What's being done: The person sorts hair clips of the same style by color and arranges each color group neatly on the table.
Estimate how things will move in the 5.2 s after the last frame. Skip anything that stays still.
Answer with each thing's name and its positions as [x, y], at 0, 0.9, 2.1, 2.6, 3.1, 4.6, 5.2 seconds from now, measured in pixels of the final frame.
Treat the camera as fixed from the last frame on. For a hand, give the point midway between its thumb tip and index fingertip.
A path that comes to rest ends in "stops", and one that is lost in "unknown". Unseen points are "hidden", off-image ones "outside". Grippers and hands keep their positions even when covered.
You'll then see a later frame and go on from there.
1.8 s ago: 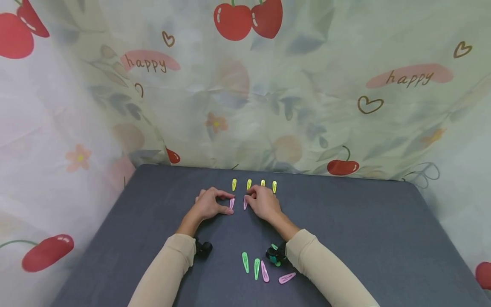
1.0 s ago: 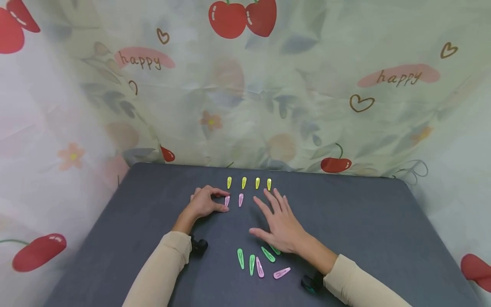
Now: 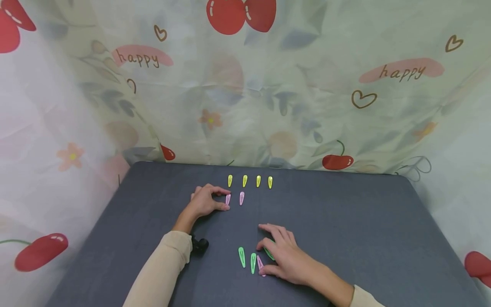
pink hair clip: [261, 265] [264, 268] [262, 214] [256, 197] stops
right hand: [258, 257] [260, 261] [260, 208] [255, 191] [256, 193] [263, 221] [270, 249]

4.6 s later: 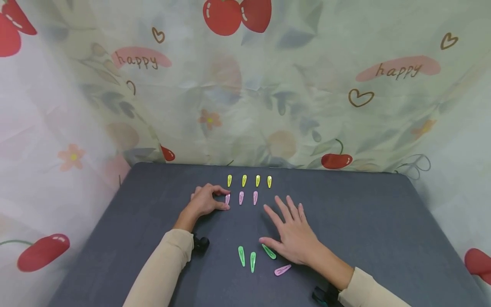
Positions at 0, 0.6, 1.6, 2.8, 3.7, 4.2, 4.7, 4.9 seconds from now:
pink hair clip: [282, 269] [282, 269] [281, 270] [278, 268] [268, 205] [269, 198] stops
right hand: [262, 220] [269, 248] [274, 262] [272, 263] [267, 198] stops

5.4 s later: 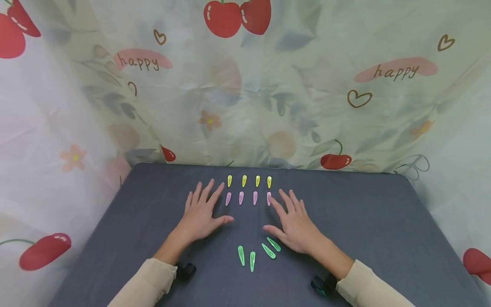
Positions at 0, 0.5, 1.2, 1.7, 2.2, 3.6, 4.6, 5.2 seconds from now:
green hair clip: [241, 255] [241, 255] [241, 255] [242, 255] [241, 253] [223, 218] stops
left hand: [229, 199] [237, 220] [240, 246] [242, 249] [240, 246] [225, 216] stops
right hand: [266, 210] [267, 226] [267, 239] [267, 242] [267, 243] [268, 243] [273, 242] [278, 237]

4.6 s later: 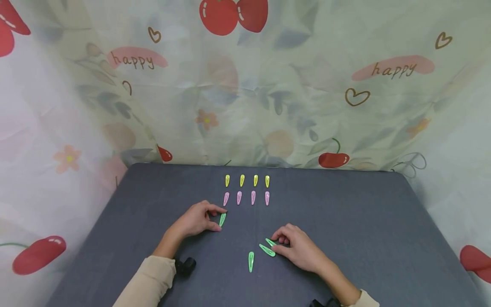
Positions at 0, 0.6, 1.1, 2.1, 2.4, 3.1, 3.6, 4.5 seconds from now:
green hair clip: [271, 243] [275, 238] [279, 233] [239, 221] stops
right hand: [271, 241] [276, 236] [278, 226] [240, 214] [238, 212] [236, 209] [235, 228] [245, 256]

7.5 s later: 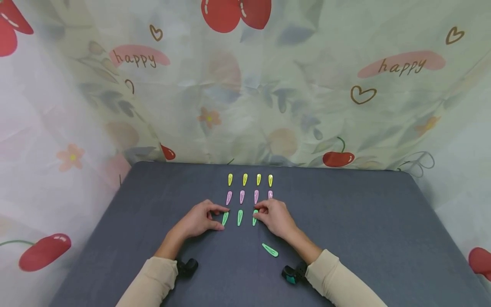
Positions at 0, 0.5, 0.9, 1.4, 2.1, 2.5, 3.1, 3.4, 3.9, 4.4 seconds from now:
green hair clip: [270, 250] [270, 250] [270, 250] [270, 250] [270, 250] [268, 250] [273, 248] [273, 247] [270, 226] hidden
right hand: [253, 209] [249, 212] [247, 222] [255, 234] [262, 244] [266, 244] [270, 244] [272, 242] [268, 224] unknown

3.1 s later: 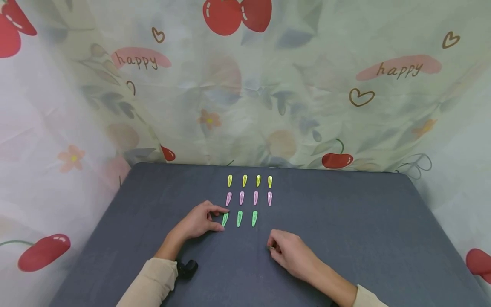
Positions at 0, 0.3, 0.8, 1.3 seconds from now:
green hair clip: [272, 248] [273, 247] [270, 227] hidden
right hand: [270, 245] [272, 243] [267, 225] unknown

